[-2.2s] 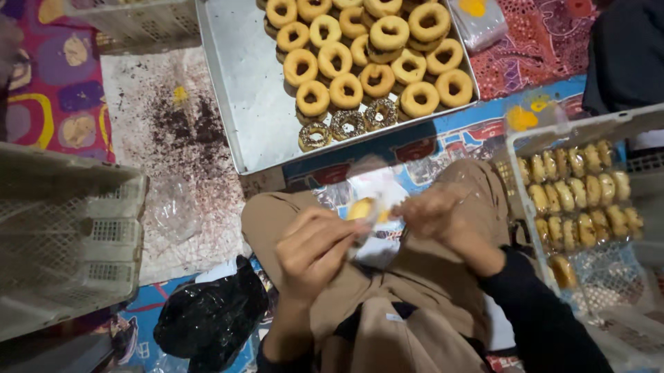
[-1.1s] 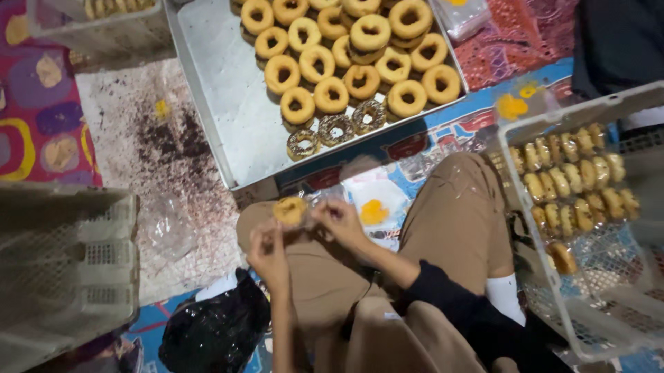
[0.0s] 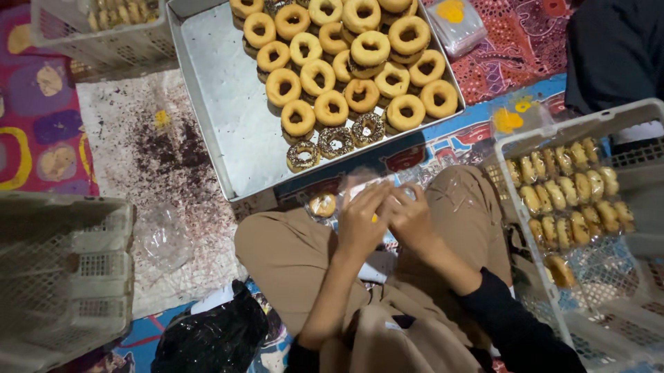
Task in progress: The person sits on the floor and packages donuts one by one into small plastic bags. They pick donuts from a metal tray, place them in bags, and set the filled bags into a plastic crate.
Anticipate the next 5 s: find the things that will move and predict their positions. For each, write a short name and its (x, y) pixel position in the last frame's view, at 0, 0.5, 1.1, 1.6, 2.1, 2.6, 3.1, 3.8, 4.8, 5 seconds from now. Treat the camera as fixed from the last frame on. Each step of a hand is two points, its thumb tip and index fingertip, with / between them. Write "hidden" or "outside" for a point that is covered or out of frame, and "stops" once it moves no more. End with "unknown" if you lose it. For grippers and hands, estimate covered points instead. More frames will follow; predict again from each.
ring donut: (406, 112) (402, 108) (341, 189) (359, 236) (349, 228) (337, 245) (329, 252) (300, 253) (320, 208) (320, 208)
clear bag with yellow logo: (380, 202) (283, 176) (331, 180) (358, 234) (348, 224) (337, 242) (329, 251) (301, 255) (318, 207) (318, 207)
clear bag with yellow logo: hidden hidden hidden hidden hidden hidden hidden hidden (361, 194) (315, 190)
left hand: (396, 203)/(388, 183) (261, 174)/(270, 169) (304, 182)/(309, 156) (336, 195)/(345, 184) (358, 261)/(355, 257) (349, 281)/(346, 280) (337, 295)/(335, 289) (288, 259)/(283, 266) (356, 196)/(355, 185) (292, 178)/(296, 171)
right hand: (389, 207)/(382, 193) (382, 124)/(412, 112) (355, 206)/(364, 181) (368, 219)/(361, 208) (378, 251)/(367, 236) (357, 274)/(357, 258) (368, 275)/(361, 263) (315, 245)/(316, 253) (370, 225)/(359, 198) (401, 131)/(418, 118)

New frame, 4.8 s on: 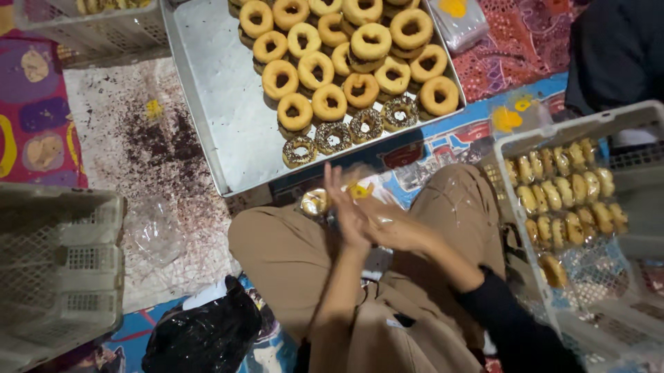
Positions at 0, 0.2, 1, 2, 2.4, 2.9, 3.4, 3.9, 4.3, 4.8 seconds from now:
bagged donut: hidden hidden hidden hidden hidden hidden (389, 203) (565, 264) stops
ring donut: (314, 201) (314, 201) (314, 201) (314, 201) (314, 201) (349, 208) (385, 215) (561, 264) (570, 262) (575, 259)
ring donut: (439, 95) (435, 93) (313, 205) (350, 254) (295, 222) (323, 199) (386, 223) (563, 264) (580, 257) (586, 239)
clear bag with yellow logo: (359, 191) (311, 186) (311, 187) (349, 237) (297, 219) (322, 201) hidden hidden hidden hidden
left hand: (354, 193)/(352, 181) (288, 173)/(292, 166) (296, 186)/(288, 159) (330, 265)/(326, 254) (279, 192)/(279, 193) (316, 201)/(301, 197) (389, 239)/(371, 198) (459, 287)/(440, 220) (382, 230)/(382, 206) (338, 222)/(349, 210)
right hand: (367, 222)/(356, 194) (400, 126)/(418, 113) (338, 216)/(332, 181) (372, 228)/(370, 213) (317, 201)/(314, 195) (322, 209)/(331, 210) (382, 241)/(399, 199) (529, 272)/(575, 261) (553, 240)/(598, 243) (650, 250)/(646, 250)

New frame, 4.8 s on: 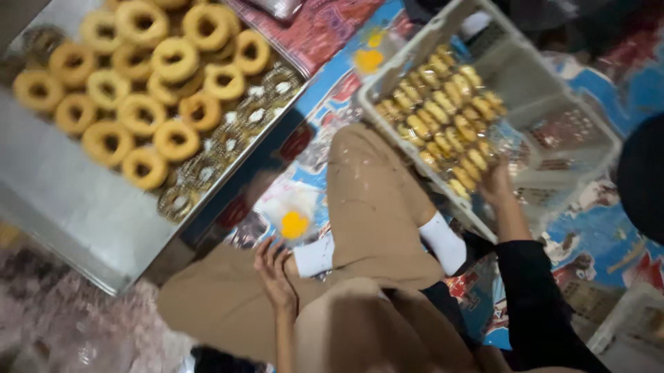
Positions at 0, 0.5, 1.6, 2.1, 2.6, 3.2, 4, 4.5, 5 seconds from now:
ring donut: (481, 159) (484, 186) stops
ring donut: (144, 168) (144, 168) (147, 181) (196, 273) (247, 311) (203, 345) (200, 320) (207, 300) (208, 275)
clear bag with yellow logo: hidden (283, 239) (120, 336) (180, 285) (240, 323) (195, 362) (198, 326) (206, 305) (206, 278)
left hand: (259, 263)/(268, 241) (269, 284)/(264, 276) (82, 365)/(97, 343) (162, 294)/(157, 260) (199, 284)/(196, 278) (198, 359)/(189, 357) (188, 334)/(189, 337) (189, 317)/(193, 326) (220, 237)/(222, 245)
right hand: (530, 145)/(529, 144) (289, 224)/(283, 212) (147, 192)/(127, 187) (212, 300)/(185, 267) (231, 304)/(215, 297) (262, 238)/(246, 224) (269, 277)/(260, 256) (234, 282)/(240, 291) (284, 225)/(288, 218)

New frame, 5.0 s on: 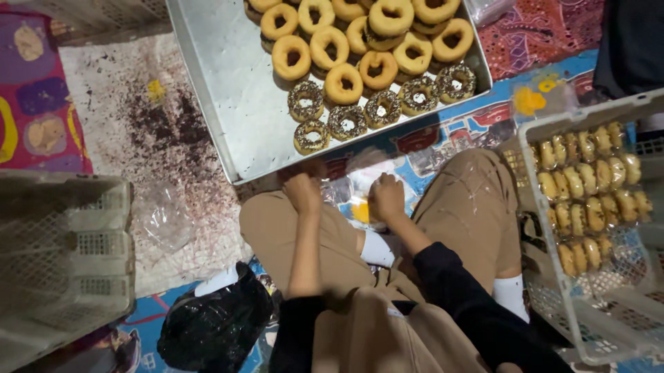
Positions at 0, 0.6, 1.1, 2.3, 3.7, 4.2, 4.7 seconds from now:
ring donut: (296, 203) (301, 183) stops
ring donut: (343, 84) (343, 84) (330, 95) (343, 271) (298, 211) (301, 182) (300, 185)
clear bag with yellow logo: (299, 200) (306, 178) hidden hidden hidden hidden hidden
clear bag with yellow logo: (363, 205) (372, 188) (244, 189) (344, 249) (302, 210) hidden hidden
clear bag with yellow logo: hidden hidden hidden hidden hidden (368, 190) (399, 172)
left hand: (314, 175)/(311, 183) (384, 189)/(379, 177) (222, 188)/(230, 181) (311, 199)/(311, 195) (284, 211)/(279, 217) (339, 198)/(329, 188) (403, 208)/(402, 190)
right hand: (370, 195)/(376, 190) (383, 202)/(377, 195) (328, 116)/(335, 87) (348, 227)/(345, 214) (351, 203)/(350, 204) (372, 184)/(372, 175) (394, 204)/(391, 186)

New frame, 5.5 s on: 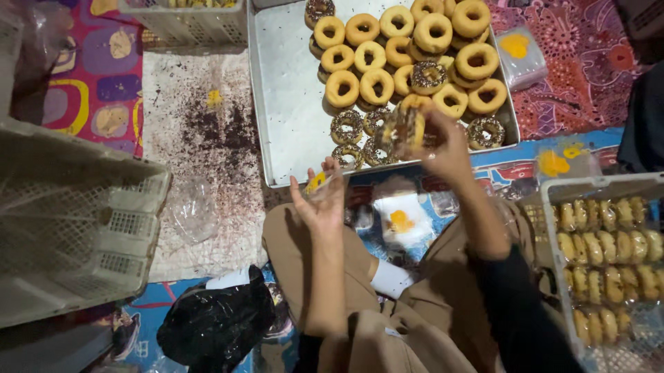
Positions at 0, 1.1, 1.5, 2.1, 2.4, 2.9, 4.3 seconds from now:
ring donut: (337, 190) (337, 190) (337, 190) (337, 190) (337, 190) (343, 205) hidden
ring donut: (337, 190) (337, 190) (337, 190) (337, 190) (337, 190) (343, 205) hidden
ring donut: (407, 126) (417, 242) (390, 243) (324, 257) (331, 215) (343, 206) hidden
clear bag with yellow logo: (319, 183) (402, 230) (378, 231) (323, 257) (331, 218) hidden hidden
left hand: (294, 177)/(309, 172) (391, 233)/(387, 225) (371, 253)/(370, 243) (311, 255)/(306, 263) (319, 224)/(312, 226) (345, 221)/(315, 193) (376, 245)/(376, 233)
right hand: (399, 144)/(412, 115) (436, 223)/(422, 208) (408, 229)/(410, 213) (344, 250)/(344, 256) (340, 218)/(349, 222) (339, 224)/(343, 195) (659, 255)/outside

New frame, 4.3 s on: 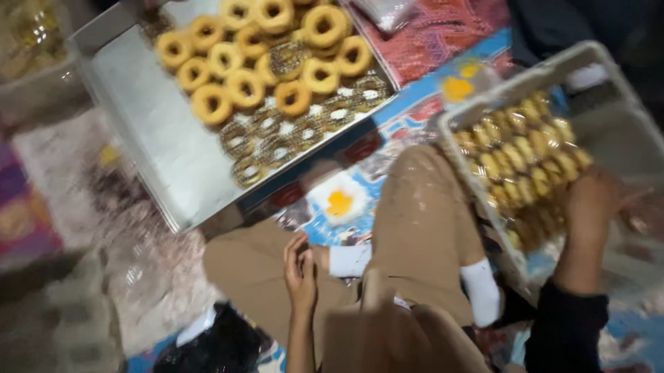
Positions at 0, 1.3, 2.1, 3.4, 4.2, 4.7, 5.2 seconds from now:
ring donut: (324, 26) (326, 34) (259, 204) (275, 294) (267, 246) (278, 199) (278, 199)
clear bag with yellow logo: (339, 202) (208, 216) (250, 206) (274, 298) (267, 249) (278, 199) (278, 199)
clear bag with yellow logo: hidden hidden hidden hidden hidden (327, 194) (347, 216)
left hand: (308, 252)/(306, 239) (183, 220)/(194, 212) (247, 205)/(239, 178) (259, 299)/(252, 287) (254, 254)/(252, 259) (326, 194)/(321, 190) (349, 211)/(353, 208)
right hand: (562, 164)/(600, 152) (293, 81)/(307, 46) (289, 225)/(277, 206) (359, 210)/(345, 191) (321, 208)/(326, 202) (332, 201)/(331, 200) (363, 236)/(354, 226)

